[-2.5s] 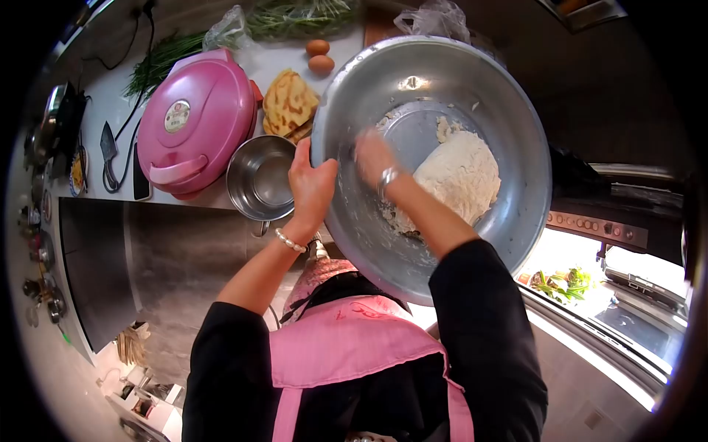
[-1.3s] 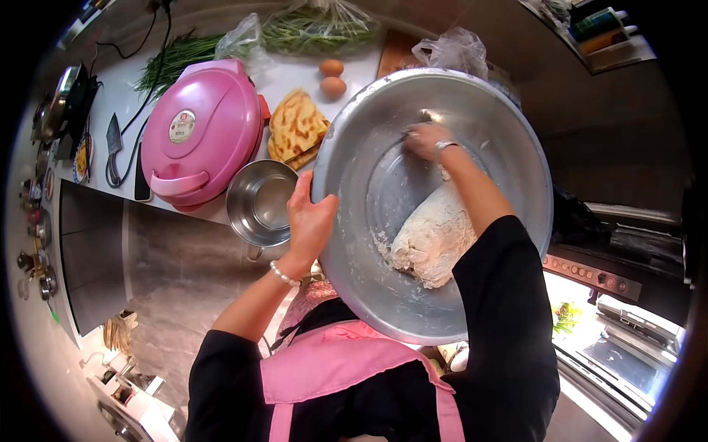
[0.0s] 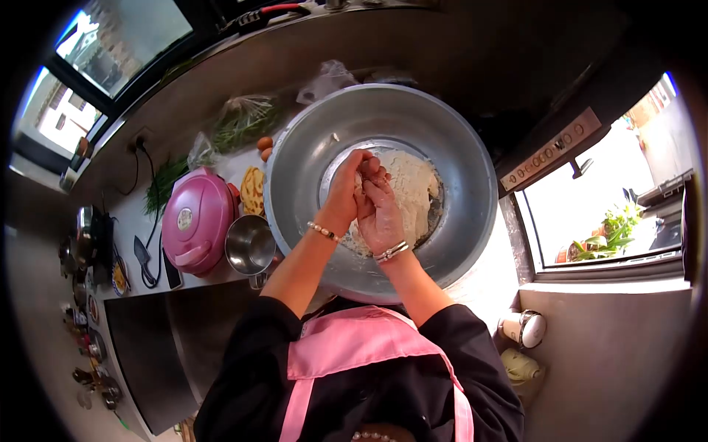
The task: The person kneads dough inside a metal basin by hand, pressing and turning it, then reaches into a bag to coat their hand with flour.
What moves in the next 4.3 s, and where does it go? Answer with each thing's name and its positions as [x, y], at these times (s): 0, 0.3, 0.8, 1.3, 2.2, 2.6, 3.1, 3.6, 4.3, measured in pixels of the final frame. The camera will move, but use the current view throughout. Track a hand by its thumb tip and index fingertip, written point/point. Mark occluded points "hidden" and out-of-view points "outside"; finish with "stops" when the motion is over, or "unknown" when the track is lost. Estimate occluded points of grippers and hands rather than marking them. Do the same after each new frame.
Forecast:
left hand: [361, 152]/[367, 158] [377, 156]/[380, 168] [392, 175]/[395, 176] [374, 153]/[376, 165] [382, 145]/[382, 149] [380, 164]/[380, 148] [381, 159]/[384, 152] [404, 199]/[406, 180] [412, 209]/[417, 201]
right hand: [374, 183]/[369, 163] [373, 192]/[369, 173] [379, 205]/[371, 176] [371, 192]/[366, 172] [379, 190]/[373, 162] [375, 174]/[376, 145] [377, 188]/[378, 158] [370, 182]/[373, 157] [371, 183]/[372, 161]

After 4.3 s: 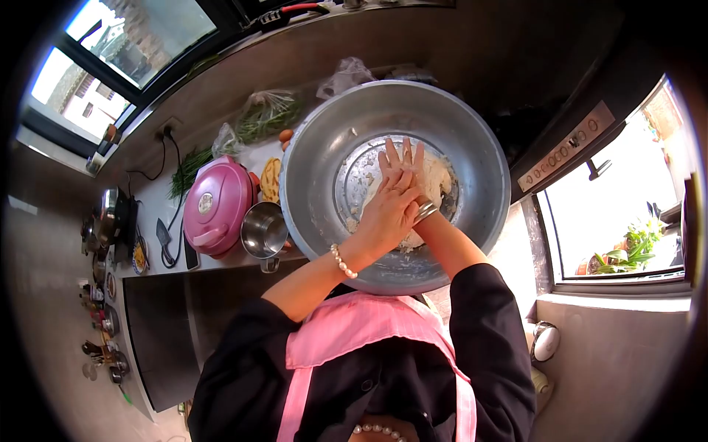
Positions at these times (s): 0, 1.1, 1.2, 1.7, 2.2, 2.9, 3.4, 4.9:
left hand: [416, 200]/[422, 192] [403, 189]/[415, 185] [392, 162]/[405, 161] [406, 183]/[408, 186] [414, 194]/[413, 201] [416, 164]/[424, 158] [399, 143]/[408, 145] [445, 176]/[443, 176]
right hand: [382, 176]/[384, 154] [373, 191]/[373, 158] [375, 195]/[365, 165] [373, 212]/[363, 199] [373, 217]/[367, 211] [432, 156]/[387, 144] [395, 182]/[399, 151] [382, 229]/[375, 174]

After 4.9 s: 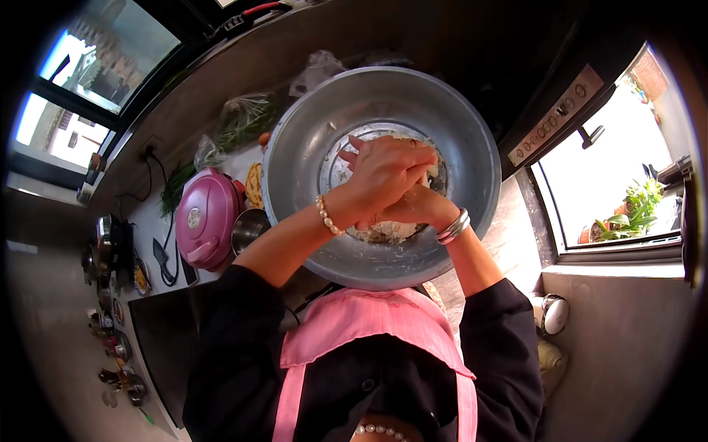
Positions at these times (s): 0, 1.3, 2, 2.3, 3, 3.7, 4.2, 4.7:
left hand: [425, 163]/[422, 162] [428, 159]/[439, 163] [349, 129]/[360, 119] [314, 119]/[340, 105] [334, 124]/[362, 112] [337, 124]/[360, 115] [394, 148]/[398, 139] [369, 137]/[381, 131]
right hand: [362, 227]/[350, 170] [360, 200]/[356, 139] [375, 151]/[368, 114] [364, 183]/[355, 140] [367, 155]/[366, 143] [363, 156]/[362, 145] [407, 136]/[364, 135] [369, 139]/[356, 137]

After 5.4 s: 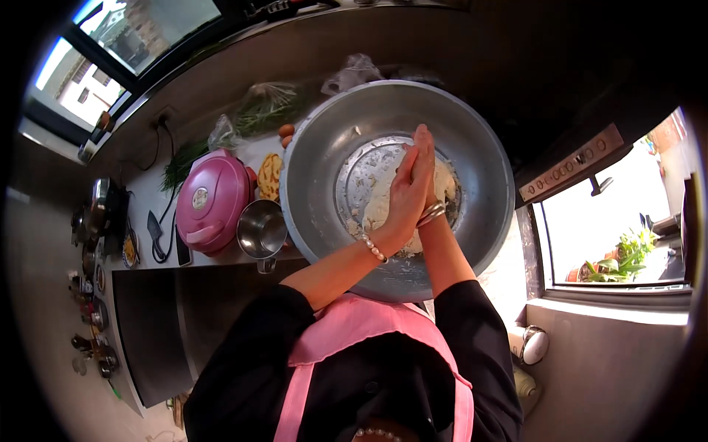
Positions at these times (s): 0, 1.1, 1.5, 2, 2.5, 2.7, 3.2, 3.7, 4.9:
left hand: [423, 159]/[421, 146] [426, 160]/[428, 139] [421, 172]/[426, 152] [431, 180]/[432, 171] [437, 210]/[438, 202] [423, 184]/[424, 179] [397, 148]/[398, 147] [405, 175]/[407, 191] [428, 202]/[430, 210]
right hand: [413, 150]/[413, 136] [399, 157]/[417, 136] [412, 178]/[406, 149] [382, 190]/[385, 164] [391, 177]/[391, 151] [378, 191]/[372, 166] [393, 209]/[383, 195] [402, 226]/[386, 221] [378, 232]/[353, 211]

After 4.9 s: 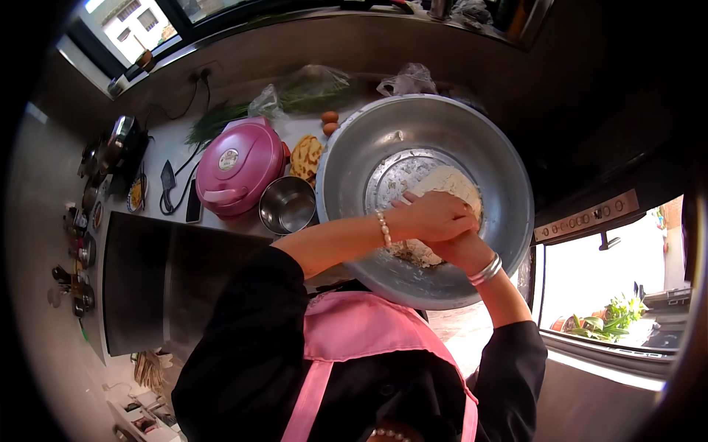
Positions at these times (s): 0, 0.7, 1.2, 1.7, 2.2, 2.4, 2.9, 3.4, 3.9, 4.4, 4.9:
left hand: [466, 218]/[462, 226] [440, 181]/[451, 182] [423, 156]/[435, 154] [474, 192]/[486, 199] [421, 142]/[436, 137] [444, 143]/[465, 136] [459, 154]/[465, 144] [420, 130]/[433, 119] [457, 148]/[473, 140] [454, 150]/[470, 144] [485, 204]/[504, 192]
right hand: [410, 235]/[393, 209] [409, 221]/[400, 200] [430, 208]/[437, 175] [423, 207]/[433, 178] [434, 197]/[445, 167] [426, 202]/[459, 167] [452, 180]/[473, 155] [486, 178]/[467, 161] [467, 198]/[448, 166] [490, 201]/[453, 173] [508, 195]/[472, 163]

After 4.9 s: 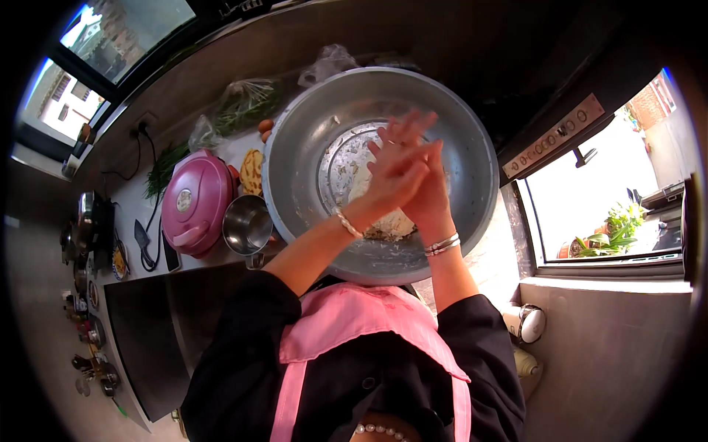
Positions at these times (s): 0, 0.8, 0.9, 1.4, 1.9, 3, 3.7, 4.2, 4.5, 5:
large metal basin: [379, 176] [379, 176] [379, 176] [375, 179] [368, 174] [370, 176] [366, 173] [357, 167] [359, 170] [373, 180]
lump of dough: [392, 188] [392, 188] [392, 188] [392, 188] [346, 195] [351, 187] [348, 205] [329, 182] [335, 177] [361, 206]
left hand: [423, 159]/[440, 140] [366, 147]/[370, 139] [354, 167]/[357, 159] [283, 239]/[276, 230] [296, 227]/[292, 217] [288, 219]/[286, 209] [294, 221]/[290, 212] [297, 221]/[281, 209] [295, 220]/[281, 208] [289, 220]/[286, 208]
right hand: [447, 142]/[400, 122] [391, 129]/[389, 123] [411, 112]/[410, 114] [381, 123]/[393, 137] [328, 159]/[337, 147] [316, 122]/[339, 136] [336, 221]/[326, 194] [301, 172]/[301, 159] [295, 163]/[301, 154] [318, 198]/[328, 192]

